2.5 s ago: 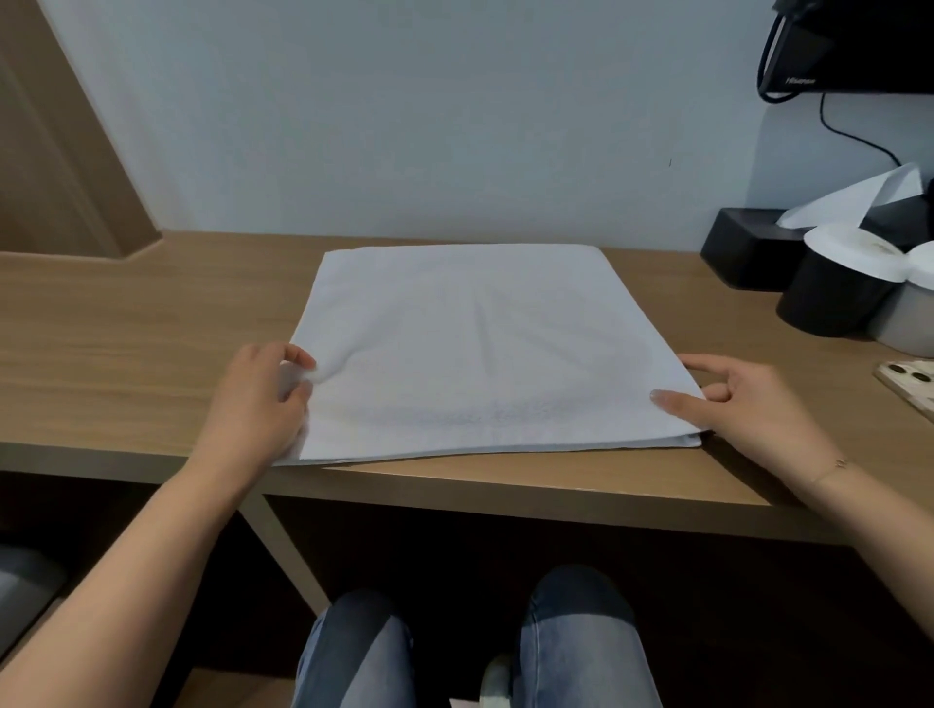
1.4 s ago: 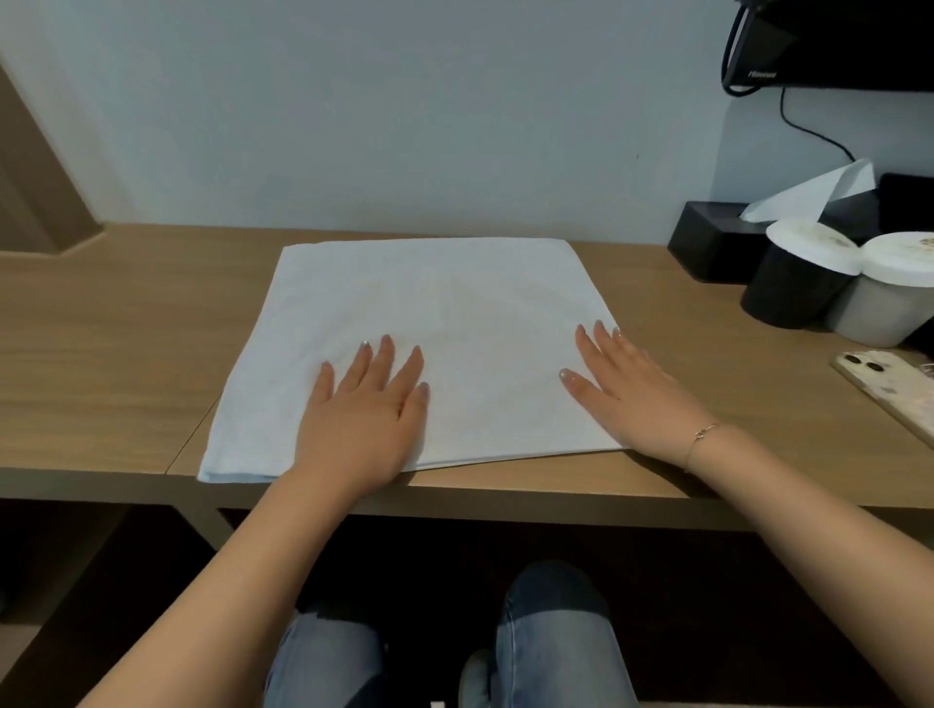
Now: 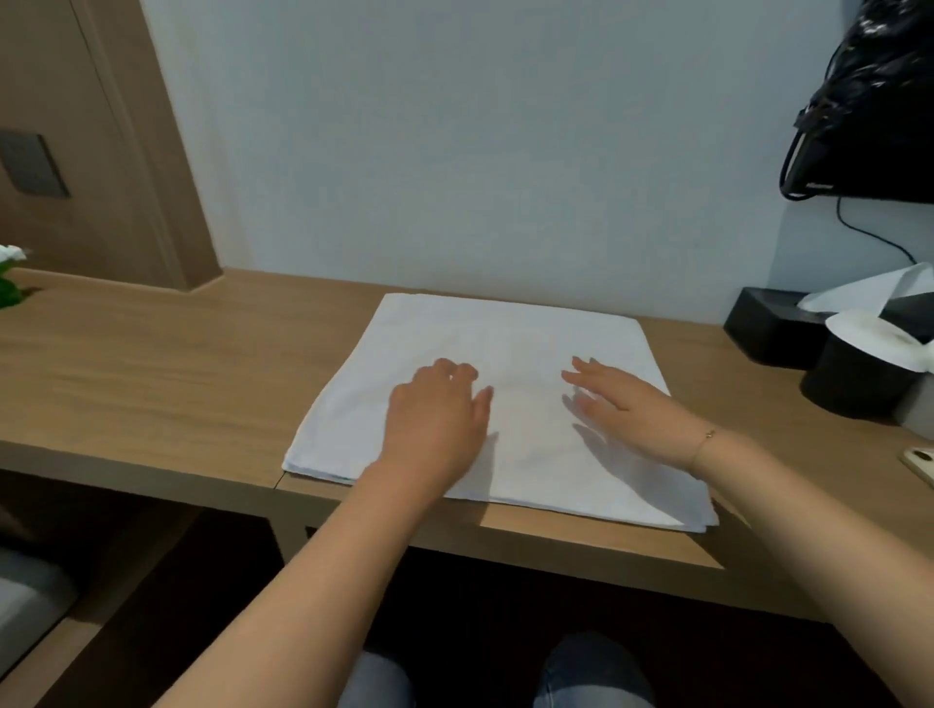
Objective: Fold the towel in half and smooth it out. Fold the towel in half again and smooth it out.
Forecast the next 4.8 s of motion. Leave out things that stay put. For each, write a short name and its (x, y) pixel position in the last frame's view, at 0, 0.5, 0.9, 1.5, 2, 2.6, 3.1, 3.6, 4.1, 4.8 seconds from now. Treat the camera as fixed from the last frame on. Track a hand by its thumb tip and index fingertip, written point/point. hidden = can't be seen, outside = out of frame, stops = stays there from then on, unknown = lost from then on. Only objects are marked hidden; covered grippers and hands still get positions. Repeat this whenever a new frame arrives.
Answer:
white folded towel: (506, 397) (512, 382) (507, 386) (498, 382) (505, 401) (507, 402) (512, 416) (509, 410) (500, 440) (503, 438)
left hand: (483, 379)/(472, 360) (530, 409)/(524, 369) (578, 394)/(557, 367) (543, 426)/(535, 384) (496, 519)/(531, 499) (375, 393)/(392, 389) (294, 354)/(320, 382) (332, 302)/(345, 333) (353, 353)/(343, 384) (371, 352)/(351, 345)
right hand: (572, 395)/(556, 369) (595, 406)/(589, 376) (631, 379)/(612, 359) (631, 416)/(635, 381) (660, 429)/(637, 412) (695, 431)/(689, 432) (739, 360)/(702, 370) (666, 298)/(650, 336) (623, 360)/(632, 382) (623, 361)/(638, 384)

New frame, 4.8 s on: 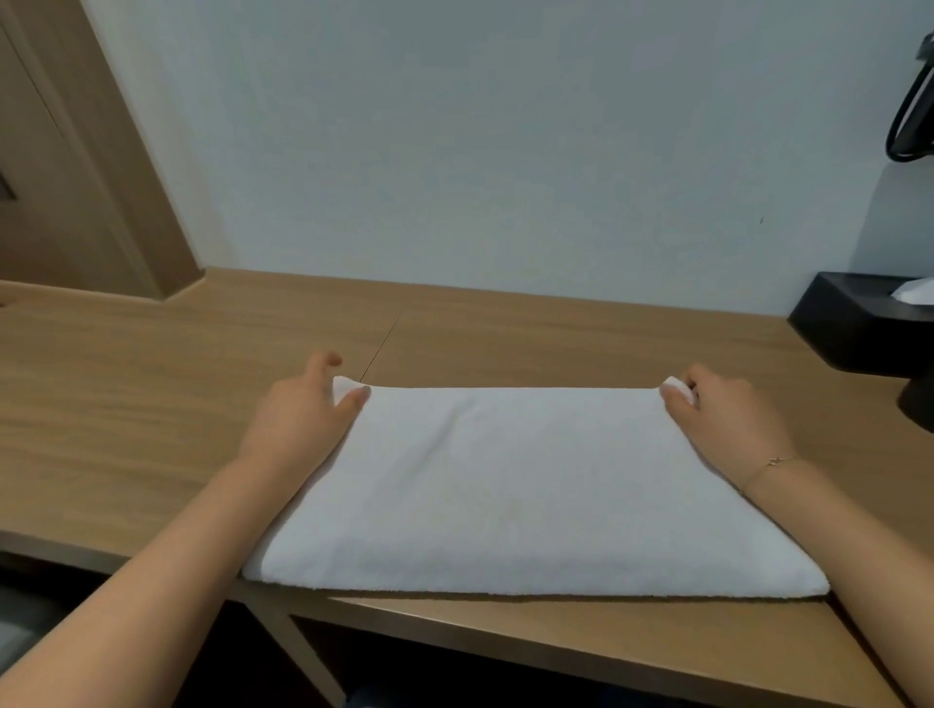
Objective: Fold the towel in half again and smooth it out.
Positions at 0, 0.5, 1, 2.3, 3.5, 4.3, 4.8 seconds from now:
white folded towel: (525, 485) (548, 470) (555, 476) (563, 469) (548, 426) stops
left hand: (361, 380)/(339, 370) (389, 403)/(379, 411) (394, 407)/(392, 427) (542, 439)/(524, 399) (657, 416)/(636, 372) (434, 402)/(412, 358) (534, 392)/(521, 355)
right hand: (672, 380)/(692, 410) (650, 340)/(663, 326) (733, 386)/(747, 387) (738, 419)/(716, 390) (678, 406)/(683, 367) (673, 404)/(675, 368) (626, 384)/(630, 349)

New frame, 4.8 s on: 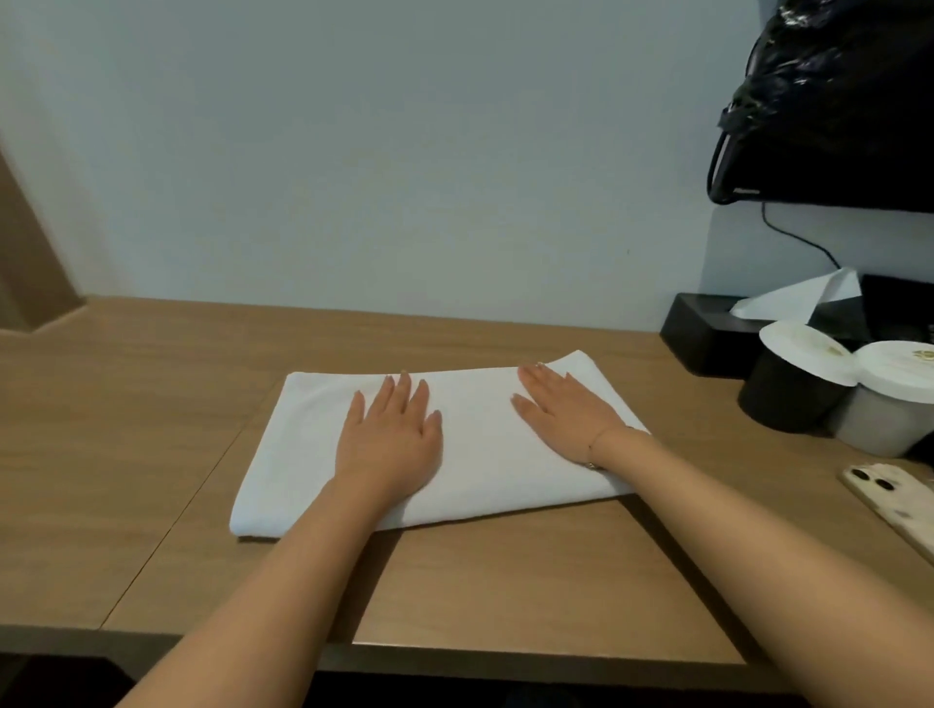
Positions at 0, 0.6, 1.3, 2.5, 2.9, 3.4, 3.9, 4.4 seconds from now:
white folded towel: (452, 441) (462, 440) (450, 432) (421, 453) (404, 462) (394, 496) (464, 566) (468, 499)
left hand: (431, 408)/(421, 374) (354, 405)/(345, 376) (352, 388)/(333, 358) (395, 535)/(457, 543) (449, 688)/(453, 546) (348, 629)/(401, 587) (389, 616)/(387, 569) (355, 476)/(384, 424)
right hand: (517, 396)/(522, 365) (562, 390)/(567, 360) (554, 396)/(572, 367) (593, 495)/(562, 461) (559, 524)/(527, 479) (555, 678)/(526, 557) (620, 558)/(636, 526) (594, 412)/(568, 367)

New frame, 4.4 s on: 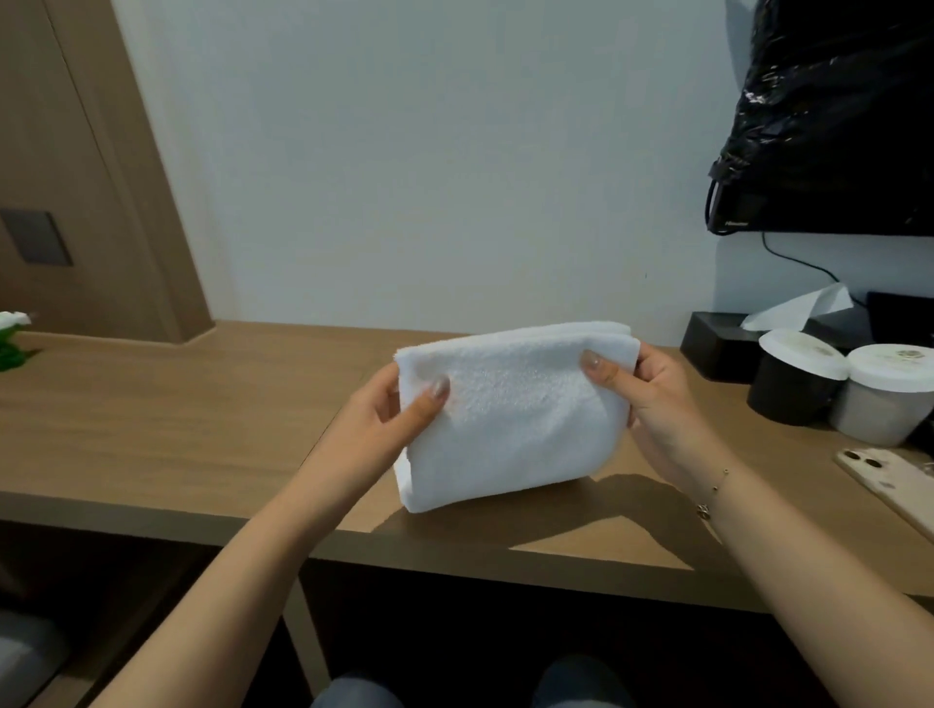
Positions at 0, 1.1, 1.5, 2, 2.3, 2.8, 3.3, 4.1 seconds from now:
white folded towel: (511, 416) (464, 418) (463, 421) (465, 423) stops
left hand: (447, 383)/(459, 367) (425, 433)/(411, 472) (424, 436)/(403, 450) (440, 409)/(423, 381) (470, 408)/(435, 384) (471, 414)/(435, 385) (471, 414)/(435, 384) (463, 412)/(436, 387)
right hand: (591, 361)/(579, 342) (479, 363)/(477, 367) (472, 369)/(474, 371) (470, 371)/(478, 373) (470, 369)/(476, 374) (499, 371)/(498, 379) (543, 405)/(539, 395) (540, 412)/(544, 403)

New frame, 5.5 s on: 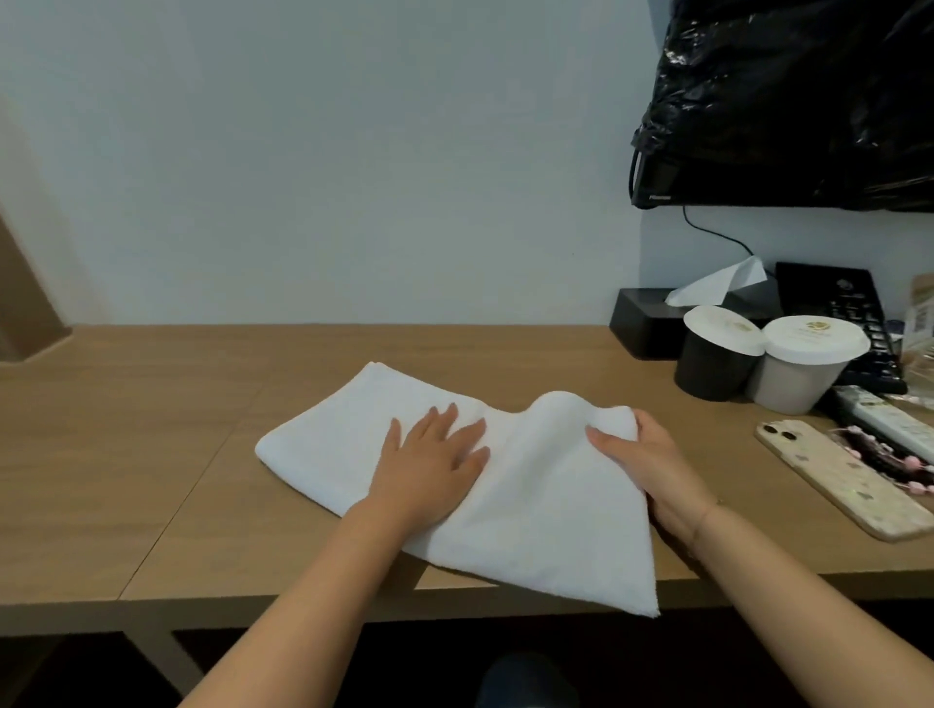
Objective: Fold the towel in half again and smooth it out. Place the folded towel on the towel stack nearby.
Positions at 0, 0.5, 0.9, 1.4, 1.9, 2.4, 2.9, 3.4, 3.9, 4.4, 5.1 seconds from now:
white folded towel: (489, 474) (480, 452) (471, 453) (480, 455) (475, 457) (396, 410) (190, 327) outside hidden hidden hidden
left hand: (483, 446)/(483, 416) (459, 381)/(448, 354) (417, 415)/(417, 387) (377, 416)/(348, 390) (340, 403)/(327, 426) (279, 367)/(277, 374) outside/(8, 319) outside unknown
right hand: (581, 426)/(600, 412) (588, 387)/(586, 348) (530, 420)/(547, 385) (586, 419)/(609, 389) (576, 406)/(594, 408) (499, 349)/(496, 360) (357, 261)/(359, 286) outside outside unknown

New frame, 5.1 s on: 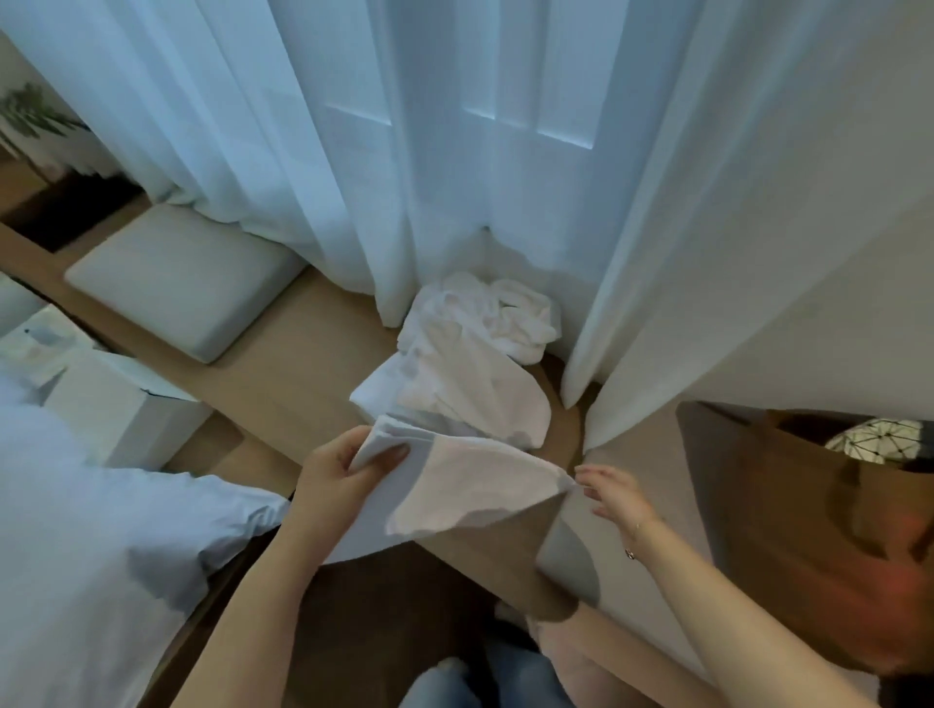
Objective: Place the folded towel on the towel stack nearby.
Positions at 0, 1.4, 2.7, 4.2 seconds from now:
white folded towel: (438, 485) (302, 352) (364, 337) (375, 358)
bunch of crumpled white towels: (467, 362) (474, 368) (530, 445) (559, 468)
left hand: (404, 451)/(413, 449) (340, 343)/(320, 347) (391, 329)/(369, 330) (355, 298)/(354, 286)
right hand: (579, 473)/(572, 469) (433, 354)/(422, 319) (494, 344)/(490, 317) (379, 365)/(390, 366)

